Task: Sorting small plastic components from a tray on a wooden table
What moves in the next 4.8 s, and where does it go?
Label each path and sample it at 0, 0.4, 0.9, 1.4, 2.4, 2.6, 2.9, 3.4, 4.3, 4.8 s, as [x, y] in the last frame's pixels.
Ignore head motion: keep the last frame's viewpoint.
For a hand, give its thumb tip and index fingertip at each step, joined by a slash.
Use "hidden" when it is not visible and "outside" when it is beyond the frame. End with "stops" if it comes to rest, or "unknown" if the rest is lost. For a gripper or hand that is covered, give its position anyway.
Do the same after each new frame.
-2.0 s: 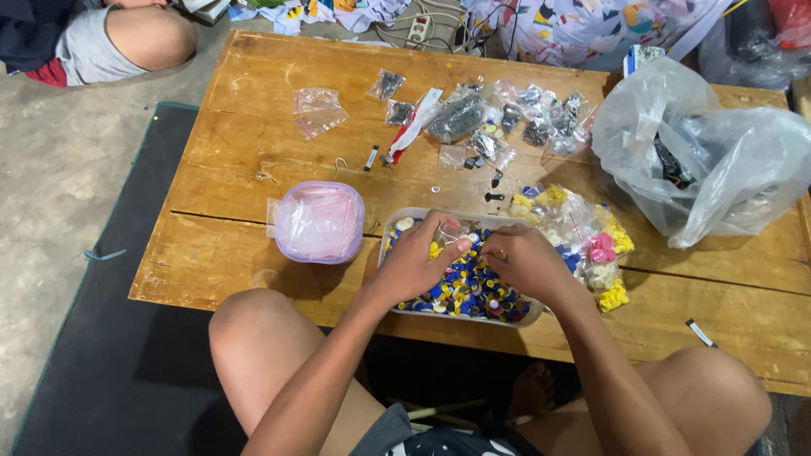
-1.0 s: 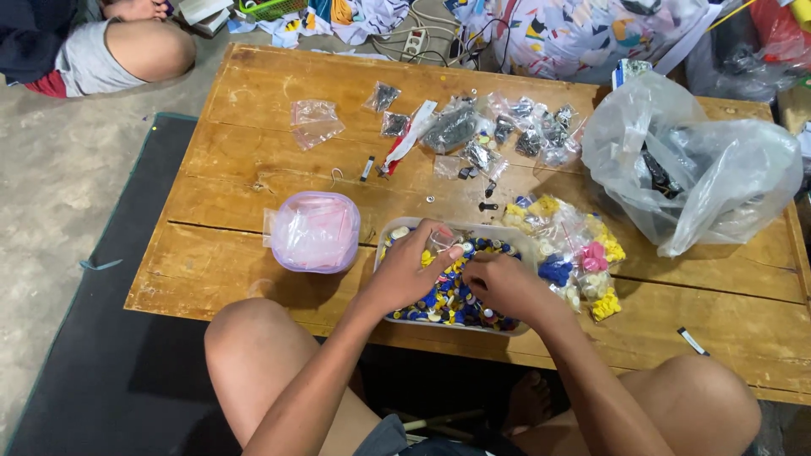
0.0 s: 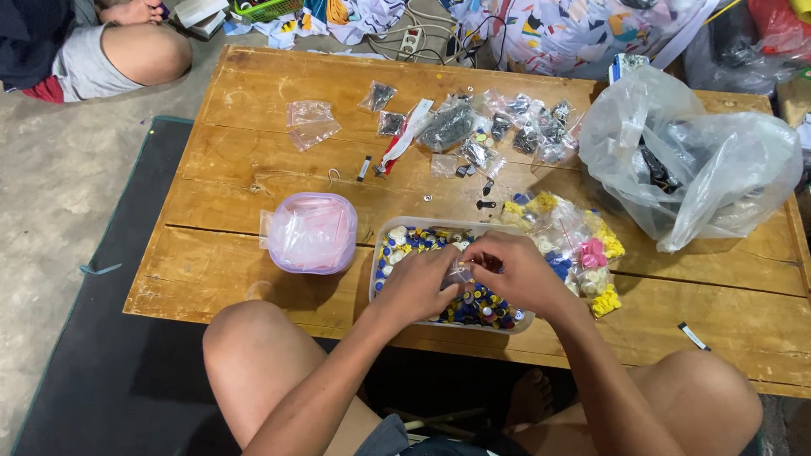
small clear zip bag of yellow pieces: [456, 272] [450, 262] [438, 250] [439, 252] [443, 257] [443, 261] [442, 267] [438, 263] [463, 286] [467, 285]
left hand: [461, 287]/[456, 264] [466, 271]/[462, 254] [462, 254]/[449, 239] [462, 255]/[451, 241] [463, 261]/[453, 245] [465, 269]/[454, 250] [464, 275]/[452, 256] [455, 274]/[447, 252] [466, 300]/[468, 275] [475, 300]/[477, 269]
right hand: [470, 264]/[463, 259] [493, 239]/[485, 231] [469, 284]/[467, 252] [474, 264]/[459, 252] [496, 254]/[479, 241] [482, 280]/[478, 265] [478, 271]/[469, 272] [482, 263]/[467, 257] [475, 288]/[470, 293] [492, 280]/[476, 284]

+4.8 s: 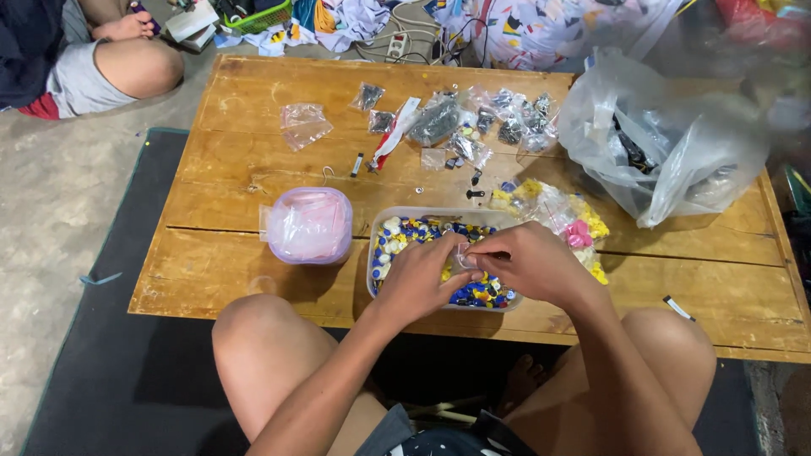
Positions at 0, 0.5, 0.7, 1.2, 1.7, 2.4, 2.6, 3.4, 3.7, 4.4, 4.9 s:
small clear zip bag of yellow pieces: [457, 263] [445, 258] [453, 255] [456, 261] [459, 259] [462, 258] [465, 259] [458, 260] [455, 259] [435, 238] [422, 230]
left hand: [466, 276]/[466, 247] [459, 269]/[460, 239] [464, 279]/[466, 256] [462, 288]/[451, 275] [466, 282]/[469, 258] [472, 273]/[469, 261] [478, 280]/[468, 266] [474, 287]/[472, 246] [468, 282]/[468, 242] [457, 244]/[439, 216] [442, 224]/[421, 200]
right hand: [480, 257]/[466, 262] [465, 257]/[450, 260] [476, 250]/[468, 245] [471, 256]/[461, 249] [478, 252]/[468, 250] [472, 258]/[465, 260] [476, 252]/[471, 254] [462, 273]/[442, 260] [459, 270]/[444, 257] [458, 274]/[454, 248] [465, 244]/[449, 237]

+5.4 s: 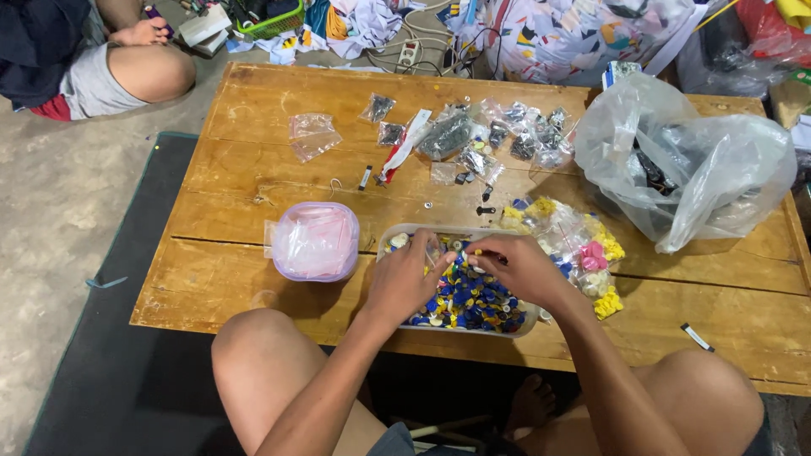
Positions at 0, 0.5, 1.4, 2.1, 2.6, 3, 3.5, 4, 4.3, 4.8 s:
small clear zip bag of yellow pieces: [432, 256] [452, 267] [440, 262] [437, 261] [439, 264] [442, 265] [448, 270] [444, 267] [456, 264] [461, 260]
left hand: [449, 257]/[432, 248] [452, 281]/[453, 248] [452, 262]/[438, 252] [456, 263]/[438, 252] [455, 265]/[438, 255] [453, 269]/[439, 258] [454, 283]/[448, 261] [467, 282]/[460, 249] [475, 291]/[470, 258] [476, 284]/[447, 280]
right hand: [470, 253]/[459, 248] [459, 261]/[449, 249] [470, 286]/[463, 277] [470, 285]/[471, 275] [477, 281]/[486, 278] [467, 260]/[470, 255] [462, 251]/[448, 245] [463, 264]/[452, 258] [468, 261]/[467, 256] [478, 248]/[473, 236]

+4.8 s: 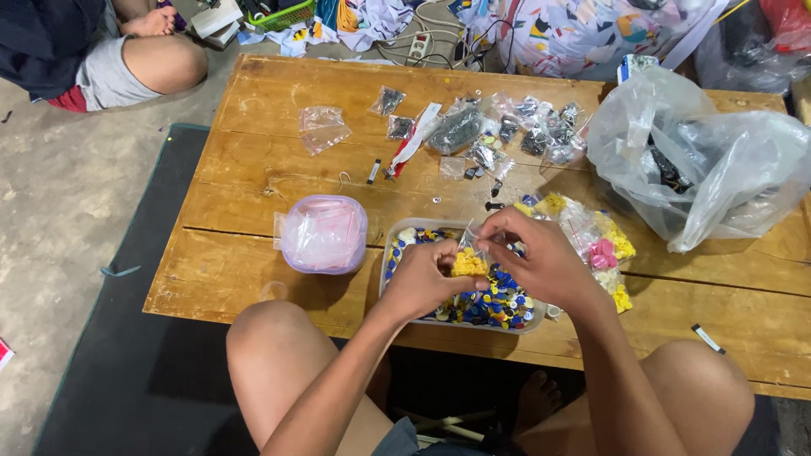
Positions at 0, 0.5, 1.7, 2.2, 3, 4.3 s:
small clear zip bag of yellow pieces: [469, 256] [474, 258] [444, 247] [446, 260] [441, 246] [435, 247]
left hand: [484, 280]/[455, 276] [475, 270]/[463, 279] [466, 240]/[455, 230] [464, 264]/[459, 241] [462, 246]/[455, 231] [455, 255]/[441, 240]
right hand: [487, 244]/[482, 233] [495, 253]/[475, 215] [468, 285]/[466, 274] [484, 276]/[485, 269] [483, 253]/[472, 238] [456, 269]/[459, 266]

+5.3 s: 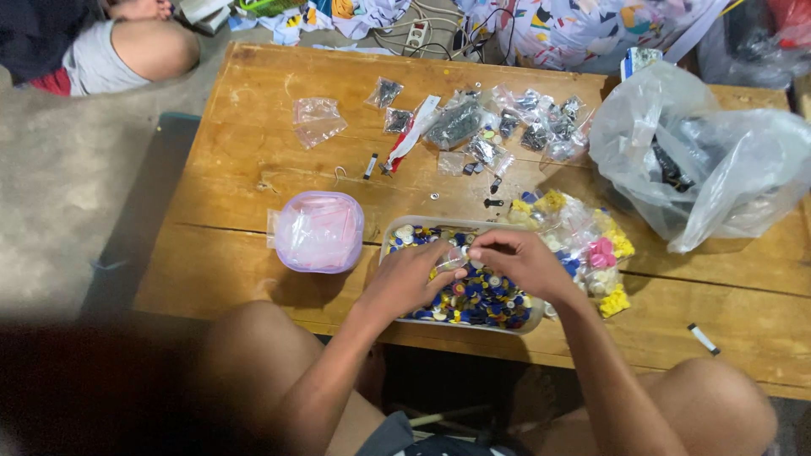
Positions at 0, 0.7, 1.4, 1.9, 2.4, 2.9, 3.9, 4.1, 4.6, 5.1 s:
small clear zip bag of yellow pieces: [449, 260] [453, 257] [432, 249] [434, 244] [434, 246] [446, 251] [457, 258] stops
left hand: [457, 275]/[452, 254] [449, 264]/[453, 252] [450, 249]/[437, 231] [451, 244]/[440, 239] [452, 243]/[441, 240] [467, 256]/[458, 249] [470, 273]/[470, 245] [465, 270]/[472, 246] [468, 273]/[471, 255] [471, 268]/[473, 254]
right hand: [476, 253]/[467, 247] [480, 244]/[468, 239] [484, 261]/[475, 250] [495, 239]/[480, 228] [460, 275]/[458, 273] [479, 248]/[471, 235] [471, 250]/[458, 246] [477, 251]/[469, 247] [479, 252]/[468, 246] [478, 250]/[461, 240]

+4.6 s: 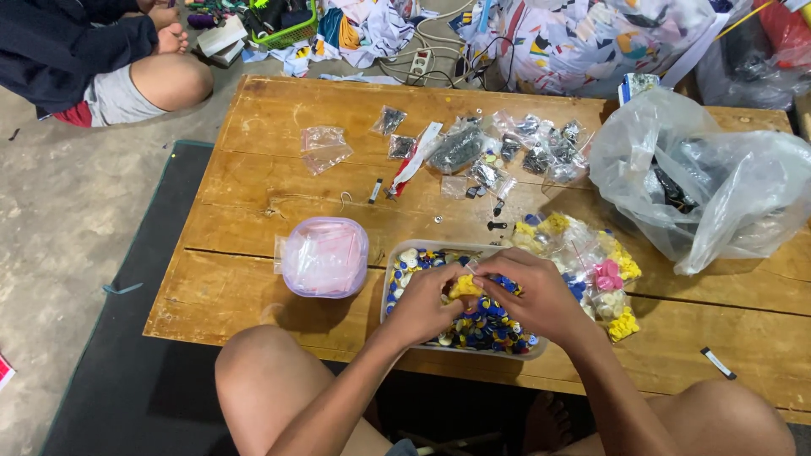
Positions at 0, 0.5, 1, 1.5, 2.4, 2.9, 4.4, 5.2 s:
small clear zip bag of yellow pieces: [466, 280] [465, 280] [455, 282] [453, 274] [436, 264] [456, 280] [471, 287] [480, 287]
left hand: [471, 298]/[475, 280] [474, 294]/[475, 279] [468, 296]/[463, 267] [467, 281]/[460, 262] [458, 263]/[445, 248] [471, 296]/[457, 274] [483, 303]/[476, 299] [488, 305]/[491, 295]
right hand: [481, 278]/[470, 272] [480, 275]/[463, 266] [473, 282]/[456, 266] [491, 261]/[480, 247] [486, 280]/[478, 278] [489, 261]/[479, 257] [489, 283]/[474, 275] [494, 284]/[481, 281]

